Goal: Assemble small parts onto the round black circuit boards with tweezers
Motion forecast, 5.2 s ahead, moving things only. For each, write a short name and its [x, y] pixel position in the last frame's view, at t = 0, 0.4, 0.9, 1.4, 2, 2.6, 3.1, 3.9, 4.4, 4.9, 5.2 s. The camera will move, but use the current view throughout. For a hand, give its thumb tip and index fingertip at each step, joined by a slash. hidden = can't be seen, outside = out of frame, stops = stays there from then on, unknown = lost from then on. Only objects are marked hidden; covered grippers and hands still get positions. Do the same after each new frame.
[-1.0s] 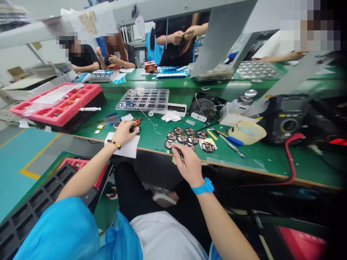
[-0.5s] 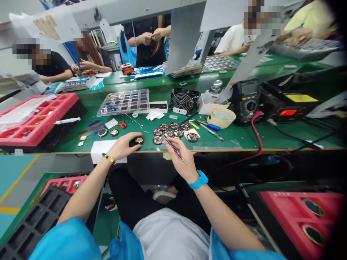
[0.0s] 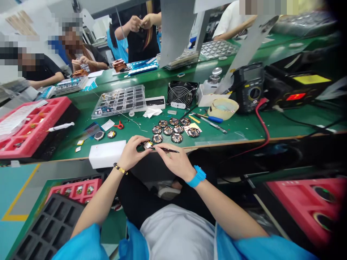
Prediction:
metal tweezers: [167, 149] [166, 148] [162, 149] [163, 151] [169, 145] [167, 146] [169, 145] [158, 148] stops
left hand: [151, 149]/[150, 140] [151, 149]/[150, 141] [151, 148]/[151, 141] [151, 147]/[151, 139] [151, 147]/[151, 140] [151, 147]/[151, 140] [151, 148]/[146, 142] [146, 141]/[143, 138] [148, 146]/[145, 140] [144, 144]/[142, 137] [143, 144]/[141, 137]
right hand: [158, 149]/[153, 149] [158, 147]/[154, 147] [157, 148]/[151, 147] [157, 150]/[151, 148] [161, 144]/[155, 145] [158, 144]/[153, 143] [162, 141]/[156, 138] [154, 148]/[151, 146] stops

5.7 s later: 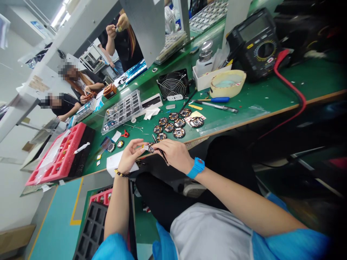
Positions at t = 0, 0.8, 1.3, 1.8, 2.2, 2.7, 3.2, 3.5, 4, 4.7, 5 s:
metal tweezers: [160, 150] [158, 150] [155, 151] [156, 149] [157, 149] [158, 151] [157, 151] [189, 141] [215, 114] [175, 149] [172, 146]
round black circuit board: [150, 148] [152, 150] [150, 148] [152, 150] [152, 149] [151, 150] [150, 149] [173, 133] [202, 117] stops
round black circuit board: [120, 144] [120, 144] [120, 144] [120, 144] [120, 144] [120, 144] [120, 144] [120, 144] [119, 147] [153, 149] [153, 149]
small silver and yellow battery: [146, 147] [147, 148] [146, 146] [132, 143] hidden hidden hidden hidden hidden hidden hidden
small silver and yellow battery: [120, 144] [120, 144] [120, 144] [120, 144] [120, 144] [120, 144] [120, 144] [120, 144] [133, 145] [153, 148] [154, 149]
left hand: [145, 149]/[143, 141] [146, 150]/[144, 141] [146, 149]/[144, 141] [133, 142]/[132, 137] [112, 136]/[111, 133] [109, 105]/[107, 106] [106, 120]/[105, 117] [103, 142]/[102, 138] [122, 148]/[119, 144] [155, 154]/[156, 141] [157, 154]/[156, 142]
right hand: [155, 150]/[153, 148] [156, 150]/[151, 148] [161, 154]/[149, 150] [155, 151]/[150, 150] [155, 151]/[151, 149] [156, 151]/[150, 150] [152, 153]/[150, 151] [177, 138]/[175, 132] [204, 118]/[207, 110] [168, 150]/[163, 147] [164, 148]/[162, 148]

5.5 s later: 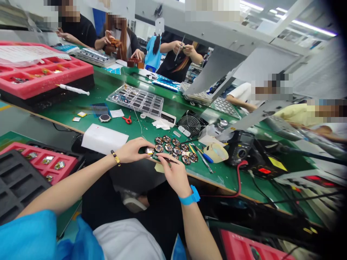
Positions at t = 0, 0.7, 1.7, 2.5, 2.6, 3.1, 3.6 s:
metal tweezers: [168, 160] [161, 165] [156, 161] [157, 155] [157, 155] [156, 156] [159, 158]
left hand: [150, 156]/[156, 148] [151, 155]/[155, 148] [150, 147]/[147, 147] [132, 89]/[132, 87] [137, 87]/[138, 85] [146, 84]/[143, 80] [130, 125]/[134, 121]
right hand: [161, 158]/[155, 157] [157, 162]/[153, 158] [153, 157]/[150, 150] [152, 155]/[151, 150] [152, 155]/[151, 151] [153, 155]/[151, 150] [154, 154]/[153, 153]

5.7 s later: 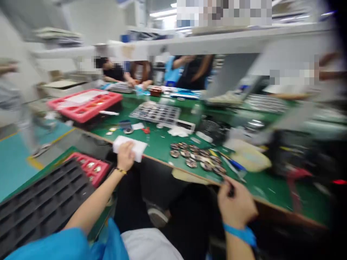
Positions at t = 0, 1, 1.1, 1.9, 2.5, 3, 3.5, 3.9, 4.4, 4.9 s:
metal tweezers: hidden [236, 190] [235, 188] [236, 188] [237, 189] [235, 187] [203, 174] [184, 164] [180, 166] [178, 169]
left hand: [135, 153]/[137, 144] [134, 151]/[135, 143] [134, 151]/[135, 143] [135, 151]/[136, 144] [180, 157]/[174, 150] [179, 158]/[174, 150] [171, 160]/[171, 149] [171, 159]/[172, 148] [171, 157]/[174, 149] [170, 158]/[174, 150]

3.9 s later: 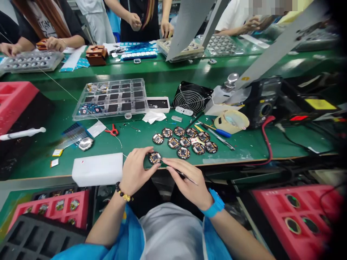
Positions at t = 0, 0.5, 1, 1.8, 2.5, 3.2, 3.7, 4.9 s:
metal tweezers: [179, 173] [174, 174] [172, 177] [176, 174] [176, 173] [178, 171] [180, 168] [192, 173]
round black circuit board: [155, 157] [155, 157] [155, 157] [156, 158] [157, 159] [159, 160] [143, 145] [142, 143]
round black circuit board: [158, 139] [158, 139] [158, 139] [158, 139] [158, 139] [158, 139] [158, 139] [163, 154]
left hand: [158, 163]/[154, 149] [158, 161]/[157, 149] [157, 162]/[157, 149] [158, 162]/[156, 152] [137, 105]/[139, 105] [155, 153]/[153, 140] [152, 148]/[151, 134] [168, 162]/[165, 143]
right hand: [171, 169]/[164, 162] [165, 166]/[156, 162] [164, 167]/[155, 163] [167, 166]/[161, 162] [167, 166]/[161, 164] [170, 167]/[165, 162] [176, 168]/[171, 163] [182, 169]/[175, 164]

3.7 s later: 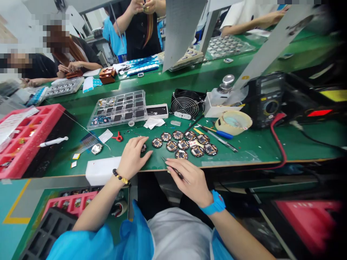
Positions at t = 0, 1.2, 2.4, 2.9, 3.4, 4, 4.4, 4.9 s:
metal tweezers: [175, 170] [184, 174] [174, 177] [184, 173] [187, 175] [193, 178] [207, 181] [212, 172]
round black circuit board: [157, 143] [161, 157] stops
left hand: [151, 151]/[149, 138] [165, 165]/[162, 146] [160, 162]/[163, 154] [156, 158]/[159, 152] [161, 156]/[159, 157] [147, 128]/[147, 129] [137, 106]/[138, 106] [161, 158]/[164, 156]
right hand: [172, 169]/[165, 164] [176, 170]/[168, 165] [168, 169]/[159, 164] [176, 168]/[170, 164] [178, 169]/[172, 165] [183, 173]/[177, 169] [194, 174]/[190, 170] [200, 169]/[196, 165]

